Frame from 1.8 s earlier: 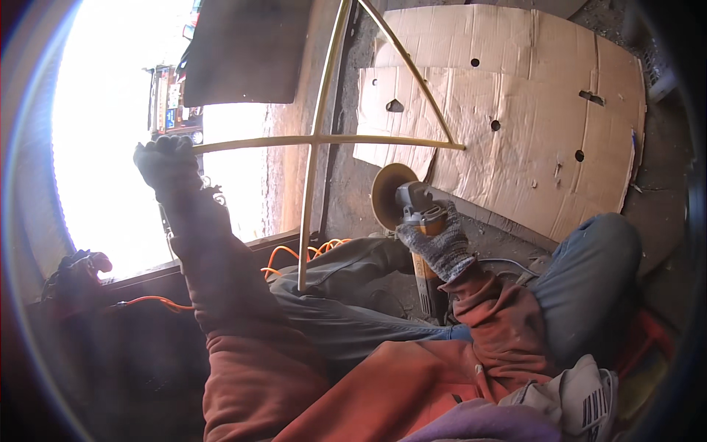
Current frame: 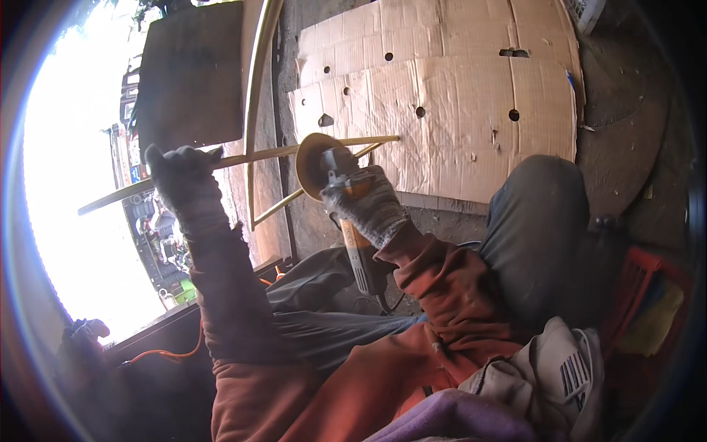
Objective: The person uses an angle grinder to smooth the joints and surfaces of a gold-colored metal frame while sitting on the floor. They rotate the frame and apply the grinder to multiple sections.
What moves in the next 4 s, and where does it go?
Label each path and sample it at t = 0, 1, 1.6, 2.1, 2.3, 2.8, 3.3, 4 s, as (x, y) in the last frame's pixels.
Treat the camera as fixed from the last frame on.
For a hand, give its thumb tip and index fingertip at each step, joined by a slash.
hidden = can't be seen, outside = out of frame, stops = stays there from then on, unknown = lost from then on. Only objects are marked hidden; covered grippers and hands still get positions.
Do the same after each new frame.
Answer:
gold metal frame: (271, 154) (289, 140) (288, 140) (287, 139) (286, 138) (291, 138) (291, 139) (271, 148)
orange angle grinder: (351, 210) (380, 193) (388, 194) (375, 197) (352, 196) (358, 197) (364, 195) (434, 182)
left hand: (169, 151)/(181, 161) (245, 124)/(262, 138) (241, 126)/(262, 139) (242, 121)/(262, 133) (247, 120)/(266, 133) (246, 121)/(267, 135) (249, 121)/(272, 135) (211, 140)/(229, 128)
right hand: (335, 185)/(345, 174) (364, 168)/(379, 162) (372, 169)/(386, 168) (359, 171)/(371, 166) (341, 172)/(349, 163) (367, 174)/(366, 168) (374, 172)/(371, 161) (449, 127)/(427, 137)

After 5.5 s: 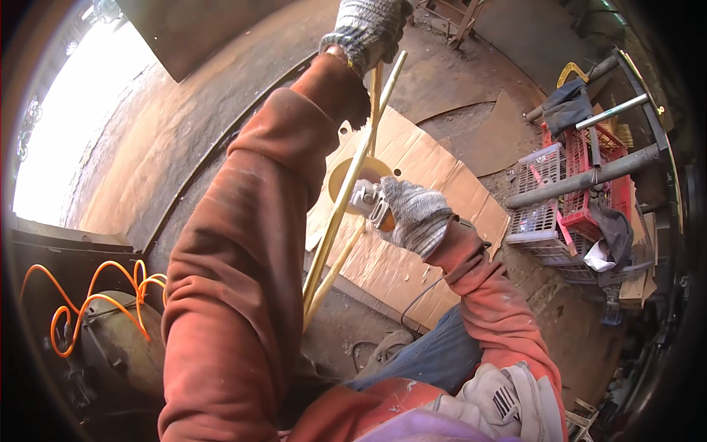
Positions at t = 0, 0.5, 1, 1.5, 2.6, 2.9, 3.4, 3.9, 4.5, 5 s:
gold metal frame: (371, 127) (373, 126) (385, 139) (377, 173) (307, 202) (290, 197) (282, 200) (277, 207) (282, 201) (303, 195)
orange angle grinder: (381, 208) (399, 216) (400, 223) (480, 243) (374, 287) (335, 279) (342, 277) (340, 278) (328, 280) (339, 284)
left hand: outside/(404, 7) outside/(401, 6) outside/(412, 8) (401, 108)/(394, 116) (256, 158)/(275, 168) (234, 163)/(260, 169) (236, 163)/(253, 166) (247, 179)/(251, 190) (291, 200)/(272, 198) (267, 169)/(277, 175)
right hand: (380, 219)/(387, 186) (402, 227)/(405, 198) (401, 230)/(403, 206) (454, 244)/(487, 229) (361, 279)/(370, 265) (324, 270)/(332, 259) (336, 256)/(346, 253) (338, 258)/(346, 257) (316, 266)/(330, 251) (333, 268)/(343, 254)

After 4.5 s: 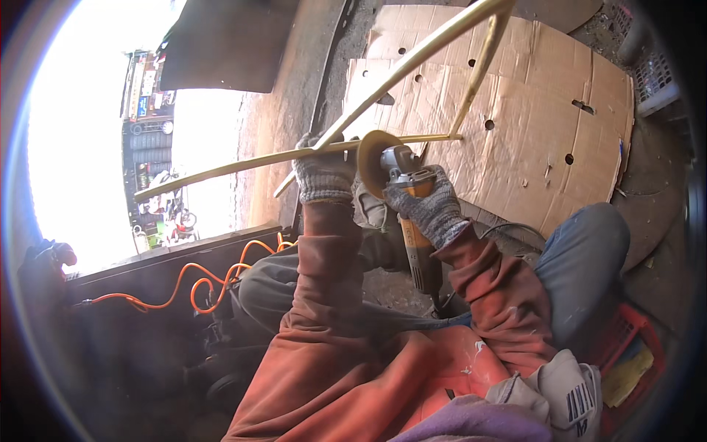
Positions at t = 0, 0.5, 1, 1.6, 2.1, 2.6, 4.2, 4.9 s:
gold metal frame: (345, 145) (358, 132) (367, 130) (350, 139) (345, 125) (361, 98) (387, 103) (402, 101)
orange angle grinder: (411, 204) (421, 206) (434, 222) (417, 203) (437, 217) (491, 207) (509, 211) (457, 212)
left hand: (353, 140)/(335, 146) (311, 128)/(324, 128) (193, 123)/(179, 145) (184, 147)/(184, 165) (198, 104)/(197, 118) (224, 45)/(219, 59) (325, 37)/(340, 43) (405, 35)/(406, 44)
right hand: (389, 193)/(410, 174) (402, 191)/(424, 173) (415, 213)/(428, 201) (430, 242)/(441, 233) (433, 227)/(445, 219) (490, 175)/(490, 176) (491, 191)/(500, 173) (441, 231)/(448, 197)

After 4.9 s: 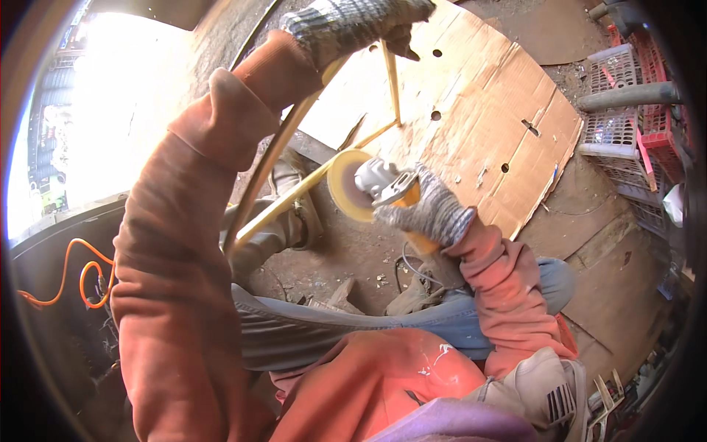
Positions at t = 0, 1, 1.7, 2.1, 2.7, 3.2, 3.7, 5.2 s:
gold metal frame: (390, 66) (411, 85) (349, 58) (340, 57) (334, 53) (301, 73) (318, 63) (430, 72)
orange angle grinder: (400, 199) (393, 194) (344, 222) (358, 211) (356, 217) (359, 209) (387, 182) (415, 178)
left hand: (438, 4)/(425, 12) (471, 34)/(454, 36) outside outside (307, 2)/outside (255, 27)/(266, 25) (274, 15)/(288, 11) (447, 20)/(439, 26)
right hand: (382, 218)/(389, 181) (378, 203)/(374, 174) (327, 250)/(325, 212) (341, 229)/(342, 202) (336, 234)/(337, 207) (341, 223)/(344, 196) (372, 180)/(377, 165) (395, 170)/(400, 158)

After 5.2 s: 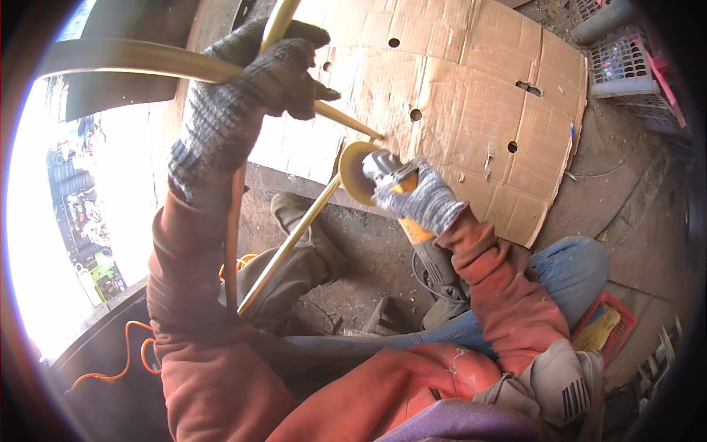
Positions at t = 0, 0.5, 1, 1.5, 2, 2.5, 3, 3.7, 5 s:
gold metal frame: (329, 112) (292, 123) (302, 130) (295, 116) (263, 105) (260, 114) (261, 115) (285, 107) (263, 122)
orange angle grinder: (403, 197) (391, 235) (347, 284) (345, 267) (339, 283) (337, 283) (336, 288) (376, 240) (360, 235)
left hand: (306, 43)/(322, 43) (268, 36)/(280, 45) (296, 26)/(308, 45) (269, 31)/(276, 42) (215, 62)/(227, 58) (204, 91)/(215, 83) (199, 91)/(212, 80) (250, 28)/(259, 34) (206, 98)/(218, 95)
right hand: (377, 198)/(383, 179) (368, 236)/(374, 210) (343, 307)/(332, 267) (333, 292)/(324, 247) (331, 298)/(325, 278) (323, 302)/(326, 259) (328, 307)/(328, 261) (356, 257)/(360, 224) (347, 261)/(349, 216)

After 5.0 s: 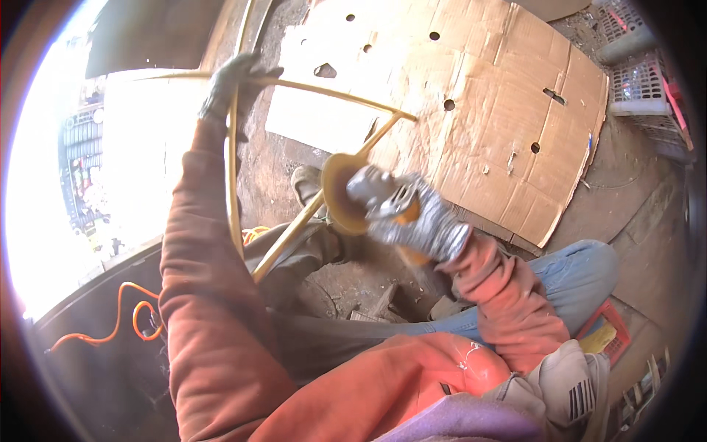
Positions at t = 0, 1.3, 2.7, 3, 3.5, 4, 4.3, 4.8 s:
gold metal frame: (304, 87) (293, 76) (280, 112) (286, 112) (285, 107) (284, 112) (283, 97) (293, 68)
orange angle grinder: (395, 208) (420, 183) (400, 197) (416, 189) (416, 195) (411, 195) (398, 227) (397, 257)
left hand: (250, 54)/(261, 53) (246, 42)/(254, 42) (246, 91)/(248, 90) (249, 87)/(252, 86) (252, 87)/(255, 86) (241, 90)/(246, 90) (238, 84)/(244, 83) (251, 37)/(255, 34)
right hand: (381, 232)/(384, 188) (405, 180)/(407, 160) (405, 181)/(399, 166) (406, 168)/(414, 160) (402, 181)/(409, 161) (402, 173)/(409, 165) (383, 245)/(382, 206) (376, 283)/(377, 231)

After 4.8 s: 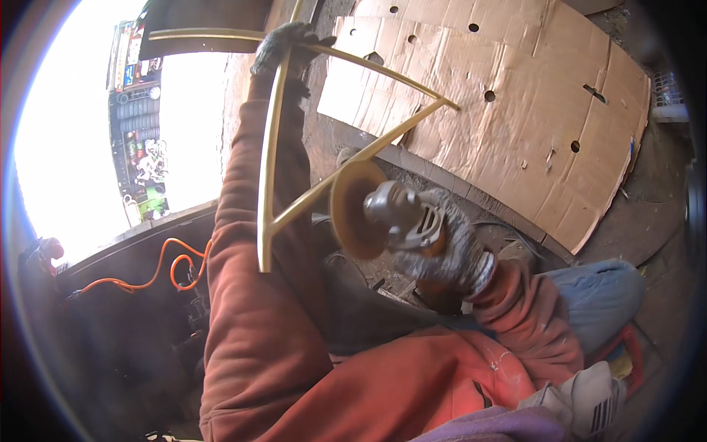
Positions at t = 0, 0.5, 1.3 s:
gold metal frame: (345, 56) (345, 60) (344, 72)
orange angle grinder: (418, 232) (401, 237) (437, 191)
left hand: (303, 28)/(307, 25) (299, 27)/(307, 30) (296, 46)/(303, 48)
right hand: (395, 253)/(403, 205) (385, 255)/(393, 202) (425, 185)/(431, 161)

